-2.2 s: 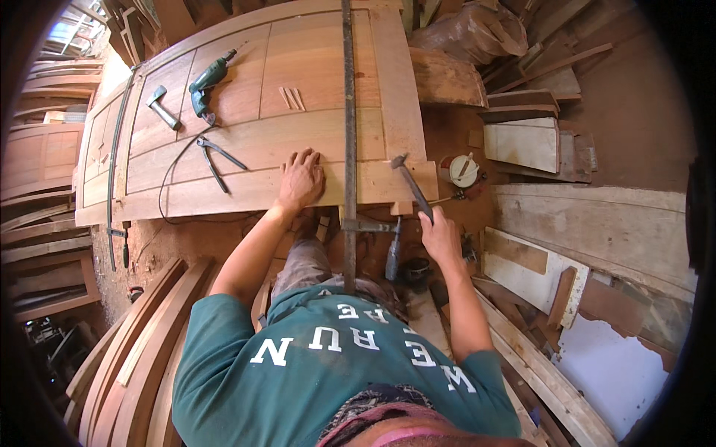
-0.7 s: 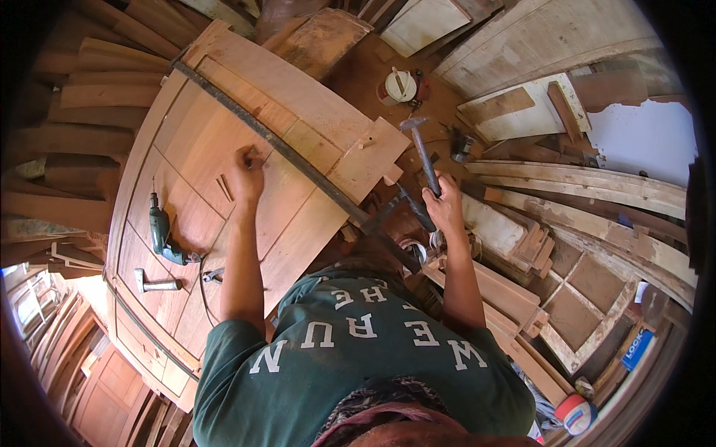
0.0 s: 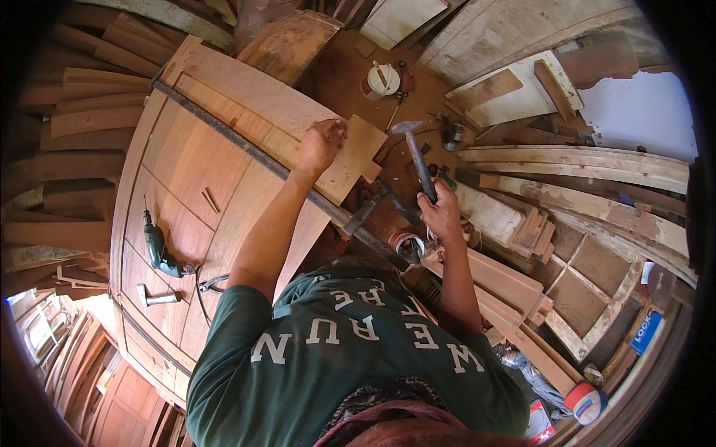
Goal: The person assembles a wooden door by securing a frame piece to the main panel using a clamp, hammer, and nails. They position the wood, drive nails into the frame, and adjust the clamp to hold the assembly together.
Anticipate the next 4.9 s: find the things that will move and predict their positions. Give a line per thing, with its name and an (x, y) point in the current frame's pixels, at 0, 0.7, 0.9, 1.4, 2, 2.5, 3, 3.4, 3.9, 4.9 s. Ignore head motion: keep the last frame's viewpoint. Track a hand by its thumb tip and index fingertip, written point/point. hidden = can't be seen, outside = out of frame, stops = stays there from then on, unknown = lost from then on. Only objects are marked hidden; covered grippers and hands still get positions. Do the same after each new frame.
dark-handled hammer: (417, 159) (367, 158) (384, 133) (432, 183) (367, 151) (376, 154) (361, 152) (331, 120) (292, 93) (162, 45)
small wooden peg: (207, 201) (207, 201) (207, 201) (213, 189) (197, 194) (216, 181) (204, 174) (171, 96) (177, 64) (169, 61)
left hand: (339, 131)/(338, 125) (285, 177)/(274, 160) (239, 195)/(224, 188) (216, 192)/(212, 196) (201, 193)/(201, 192) (221, 181)/(224, 180) (215, 174)/(216, 173) (182, 92)/(183, 95) (183, 62)/(182, 61) (218, 122)/(198, 120)
right hand: (424, 192)/(426, 183) (384, 185)/(393, 182) (390, 178)/(399, 174) (387, 196)/(396, 190) (380, 174)/(391, 171) (386, 179)/(396, 174) (383, 174)/(394, 174) (342, 147)/(353, 151) (300, 113)/(317, 113) (179, 54)/(188, 48)

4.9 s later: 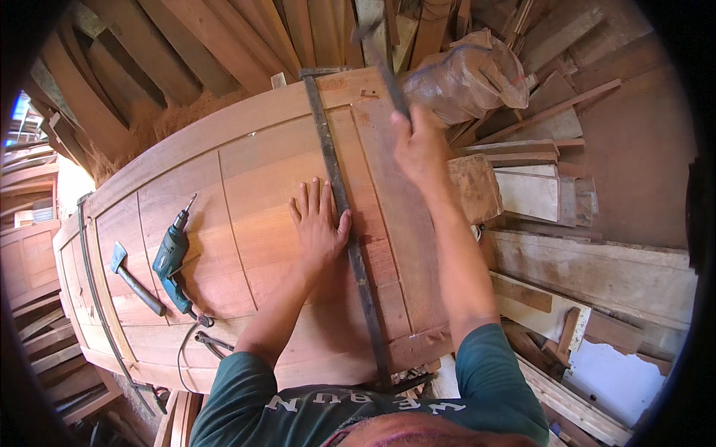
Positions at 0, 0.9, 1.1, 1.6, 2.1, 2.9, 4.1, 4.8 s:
dark-handled hammer: (387, 74) (393, 101) (481, 98) (389, 100) (418, 131) (449, 164) (397, 69) (519, 134)
small wooden peg: (287, 289) (287, 289) (287, 289) (287, 289) (287, 289) (358, 81) (374, 90) (374, 90)
left hand: (347, 211)/(326, 183) (347, 211)/(329, 183) (347, 212)/(328, 183) (343, 213)/(327, 185) (297, 324)/(273, 303) (357, 77)/(355, 70) (342, 267)/(329, 239) unknown
right hand: (397, 118)/(405, 115) (404, 131)/(410, 136) (414, 115)/(420, 114) (393, 133)/(400, 138) (420, 167)/(425, 178) (447, 203)/(444, 216) (407, 109)/(415, 112) (450, 119)/(455, 115)

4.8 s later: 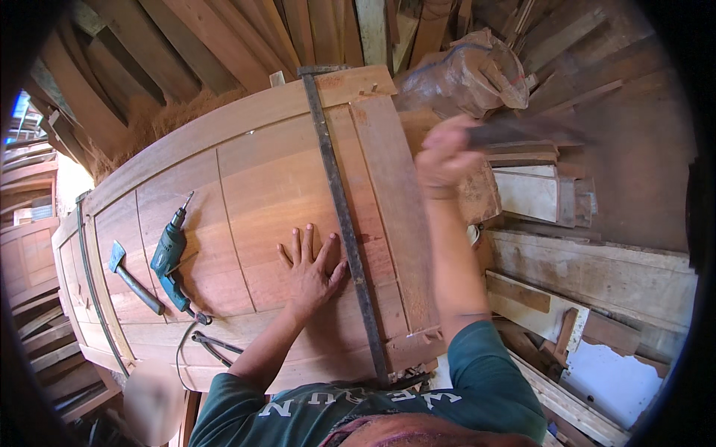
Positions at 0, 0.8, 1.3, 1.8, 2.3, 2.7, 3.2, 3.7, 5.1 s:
dark-handled hammer: (517, 133) (466, 60) (401, 111) (387, 115) (412, 117) (357, 315) (276, 375) (158, 350) (147, 349)
right hand: (447, 117)/(453, 113) (433, 107)/(437, 110) (404, 143)/(413, 149) (392, 137)/(402, 142) (403, 171)/(407, 174) (356, 349)/(359, 345) (294, 399)/(297, 393) (169, 360)/(155, 352) (173, 401)/(178, 387)

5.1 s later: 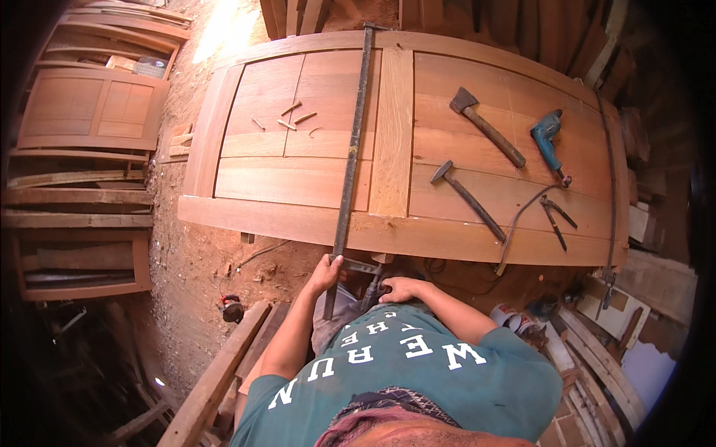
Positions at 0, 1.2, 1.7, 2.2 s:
left hand: (341, 255)/(339, 262) (351, 268)/(346, 256) (352, 266)/(346, 252) (358, 268)/(349, 254)
right hand: (381, 302)/(383, 287) (367, 287)/(367, 284) (369, 284)/(373, 285) (371, 284)/(375, 283)

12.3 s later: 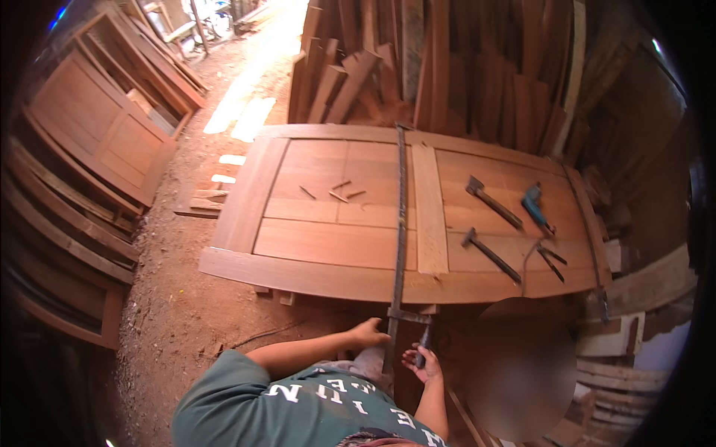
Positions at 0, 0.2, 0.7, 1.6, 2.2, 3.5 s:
long metal bar clamp: (402, 223) (402, 223) (402, 223) (402, 223) (402, 223) (374, 218)
left hand: (390, 337)/(380, 323) (395, 325)/(380, 316) (402, 326)/(389, 317) (401, 324)/(389, 316) (405, 323)/(393, 315) (382, 309)/(368, 308)
right hand: (419, 348)/(416, 346) (409, 343)/(410, 339) (415, 342)/(416, 341) (419, 337)/(419, 339) (427, 338)/(427, 341) (367, 326)/(376, 319)

